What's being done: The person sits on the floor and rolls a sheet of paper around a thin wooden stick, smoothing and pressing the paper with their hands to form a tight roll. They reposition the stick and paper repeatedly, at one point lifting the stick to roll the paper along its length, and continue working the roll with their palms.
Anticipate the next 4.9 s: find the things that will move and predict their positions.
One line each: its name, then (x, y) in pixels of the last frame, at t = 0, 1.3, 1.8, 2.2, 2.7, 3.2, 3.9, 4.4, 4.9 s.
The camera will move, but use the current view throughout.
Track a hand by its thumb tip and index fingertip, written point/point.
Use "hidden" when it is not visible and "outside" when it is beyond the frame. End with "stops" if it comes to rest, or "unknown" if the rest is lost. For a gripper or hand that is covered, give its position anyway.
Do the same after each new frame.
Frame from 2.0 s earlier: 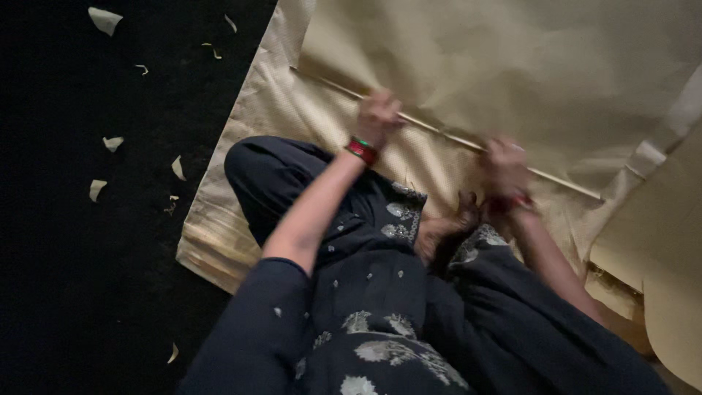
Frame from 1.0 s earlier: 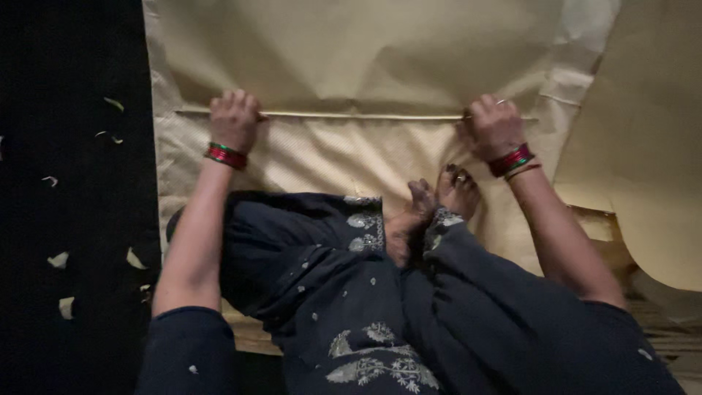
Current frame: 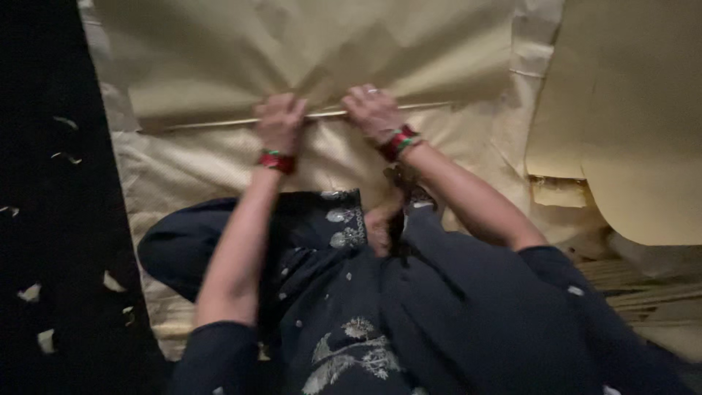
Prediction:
tan paper sheet: (318, 55) (330, 67) (330, 73) (337, 70) (334, 56) (327, 78) (323, 79) (340, 68) (341, 63)
thin wooden stick: (321, 114) (332, 104) (329, 99) (333, 94) (339, 92) (331, 135) (328, 127) (343, 116) (347, 125)
left hand: (300, 114)/(296, 105) (230, 118)/(209, 102) (244, 97)/(190, 87) (253, 99)/(244, 84) (314, 95)/(317, 85) (326, 137)/(322, 129) (329, 124)/(327, 112) (341, 119)/(333, 106) (337, 122)/(333, 108)
right hand: (359, 109)/(354, 103) (420, 109)/(461, 80) (408, 80)/(468, 59) (410, 63)/(471, 43) (414, 80)/(451, 18) (351, 106)/(381, 74) (341, 109)/(369, 73) (351, 85)/(373, 46) (355, 104)/(383, 71)

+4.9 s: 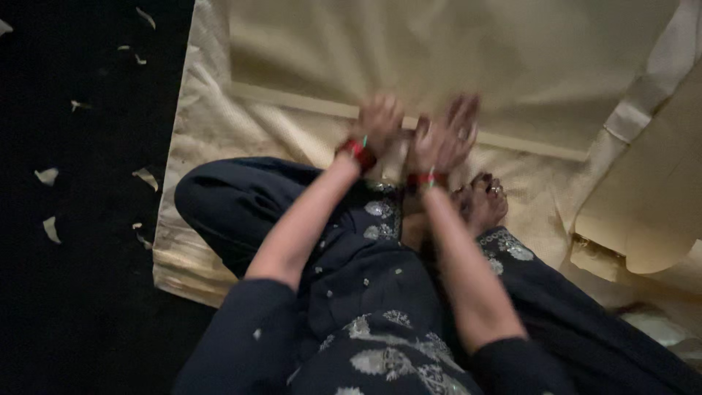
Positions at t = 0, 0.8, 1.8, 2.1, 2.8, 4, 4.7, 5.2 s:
tan paper sheet: (428, 60) (413, 57) (411, 66) (421, 89) (413, 105) (424, 112) (417, 115) (419, 119)
thin wooden stick: (408, 123) (407, 97) (401, 111) (400, 136) (405, 143) (426, 129) stops
left hand: (400, 116)/(402, 101) (376, 97)/(373, 80) (414, 112)/(416, 97) (401, 141)/(399, 127) (403, 141)/(394, 123) (333, 109)/(335, 97) (257, 79)/(262, 75) (242, 116)/(244, 121)
right hand: (425, 105)/(465, 83) (433, 52)/(471, 27) (430, 95)/(474, 69) (431, 117)/(468, 93) (432, 126)/(470, 105) (336, 93)/(358, 55) (279, 104)/(272, 70) (279, 101)/(270, 67)

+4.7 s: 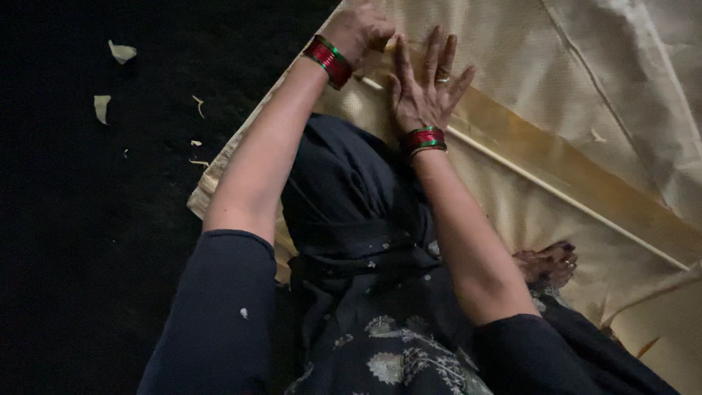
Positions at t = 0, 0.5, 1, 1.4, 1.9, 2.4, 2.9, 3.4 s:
tan paper sheet: (526, 154) (527, 158) (531, 159) (528, 157) (518, 156) (503, 155) (507, 133) (530, 97)
thin wooden stick: (521, 173) (527, 175) (524, 172) (511, 168) (502, 163) (488, 162) (505, 133) (528, 96)
torn paper corner scrap: hidden (360, 81) (192, 99) (173, 194) stops
left hand: (379, 39)/(388, 38) (341, 69)/(343, 76) (359, 98)/(357, 83) (371, 107)/(364, 80) (378, 89)/(378, 78) (398, 117)/(406, 110) (524, 144)/(535, 122) (550, 113)/(554, 93)
right hand: (390, 77)/(401, 38) (394, 74)/(402, 34) (390, 69)/(408, 26) (400, 48)/outside (416, 41)/outside (534, 150)/(581, 136) (586, 106)/(646, 92) (671, 85)/outside

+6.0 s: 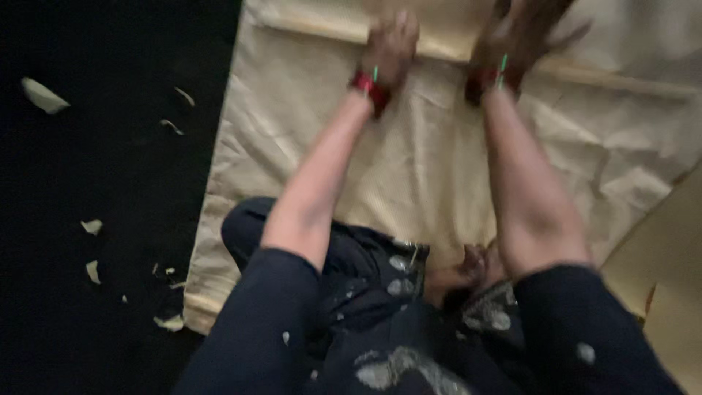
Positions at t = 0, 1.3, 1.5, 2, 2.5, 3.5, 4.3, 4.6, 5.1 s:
tan paper sheet: (461, 57) (428, 151) (427, 150) (429, 153) (426, 155) (430, 153) (401, 136) (390, 122) (378, 124)
thin wooden stick: (461, 58) (425, 152) (425, 150) (427, 154) (426, 156) (429, 155) (399, 140) (386, 125) (373, 128)
thin paper sliver: (448, 140) (448, 140) (456, 136) (440, 124) (423, 110) hidden hidden hidden hidden
right hand: (493, 14)/outside (463, 168)/(462, 163) (442, 158)/(460, 155) (468, 132)/(472, 133) (428, 147)/(433, 125) (483, 130)/(508, 117) outside (491, 380)/(516, 387) (624, 370)/(631, 378)

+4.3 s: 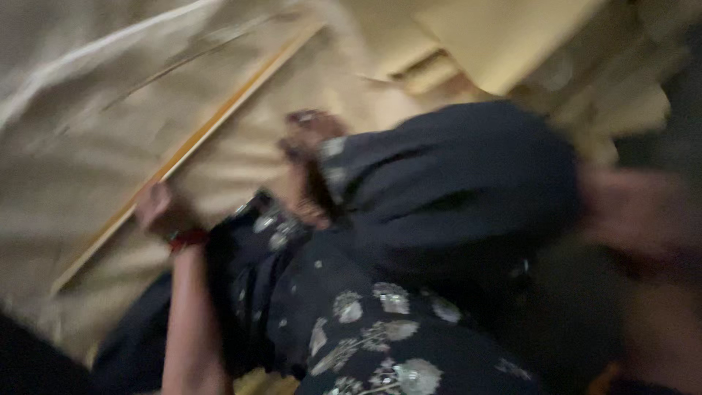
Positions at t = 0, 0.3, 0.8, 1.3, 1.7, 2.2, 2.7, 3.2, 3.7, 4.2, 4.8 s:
tan paper sheet: (189, 150) (171, 151) (169, 163) (174, 167) (181, 171) (197, 160) (204, 162) (197, 170) (203, 168) (200, 135) (178, 139)
thin wooden stick: (191, 154) (172, 156) (169, 169) (174, 172) (182, 175) (198, 165) (205, 165) (197, 176) (204, 171) (204, 137) (195, 125)
white plastic glue container: hidden hidden hidden (491, 33) outside outside outside outside outside outside outside
left hand: (161, 186)/(163, 182) (145, 198)/(144, 189) (136, 205)/(137, 197) (145, 206)/(143, 199) (154, 209)/(151, 199) (162, 209)/(157, 195) (169, 209)/(161, 196) (172, 209)/(165, 197) (177, 206)/(173, 195) (209, 154)/(187, 149) (210, 119)/(188, 111)
right hand: (529, 181)/(556, 165) (475, 206)/(493, 188) (522, 91)/(533, 89) (492, 65)/(505, 59) (406, 35)/outside (377, 121)/(351, 106) (385, 152)/(363, 137) (440, 33)/outside (439, 19)/(456, 8) (212, 67)/(181, 69) (89, 196)/(91, 219)

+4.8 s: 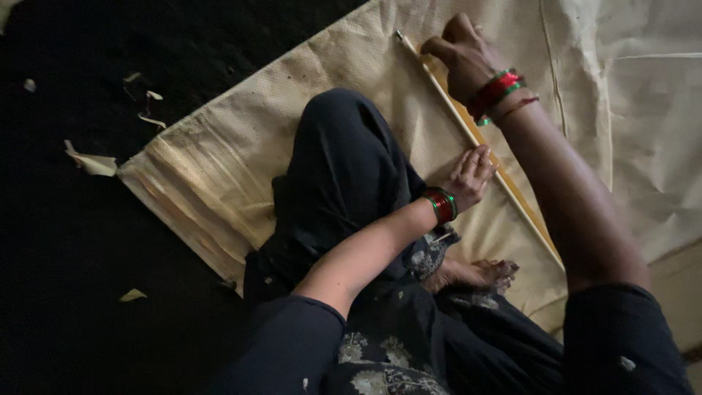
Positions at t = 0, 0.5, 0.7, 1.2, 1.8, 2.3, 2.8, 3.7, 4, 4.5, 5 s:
tan paper sheet: (488, 156) (490, 159) (487, 155) (487, 153) (483, 150) (479, 151) (480, 157) (460, 143) (453, 141) (444, 142) (451, 155)
thin wooden stick: (485, 157) (487, 159) (485, 155) (484, 153) (478, 150) (476, 151) (474, 157) (457, 143) (448, 140) (440, 142) (447, 155)
white plastic glue container: (580, 353) (580, 353) (580, 353) (580, 353) (580, 353) (580, 353) (580, 353) (580, 353) (580, 353) (552, 336) (552, 337)
left hand: (490, 173)/(500, 156) (491, 178)/(500, 159) (492, 175)/(502, 158) (494, 173)/(504, 156) (488, 176)/(494, 157) (477, 181)/(488, 161) (470, 187)/(489, 168) (457, 177)/(478, 161) (444, 168)/(465, 158) (424, 157)/(449, 149) (418, 155)/(448, 147)
right hand: (449, 60)/(424, 54) (471, 93)/(442, 78) (444, 66)/(425, 50) (454, 64)/(430, 57) (466, 93)/(446, 81) (485, 146)/(470, 128) (503, 166)/(486, 153) (518, 196)/(493, 176) (566, 273)/(549, 248) (526, 340)/(553, 334) (535, 333)/(557, 339)

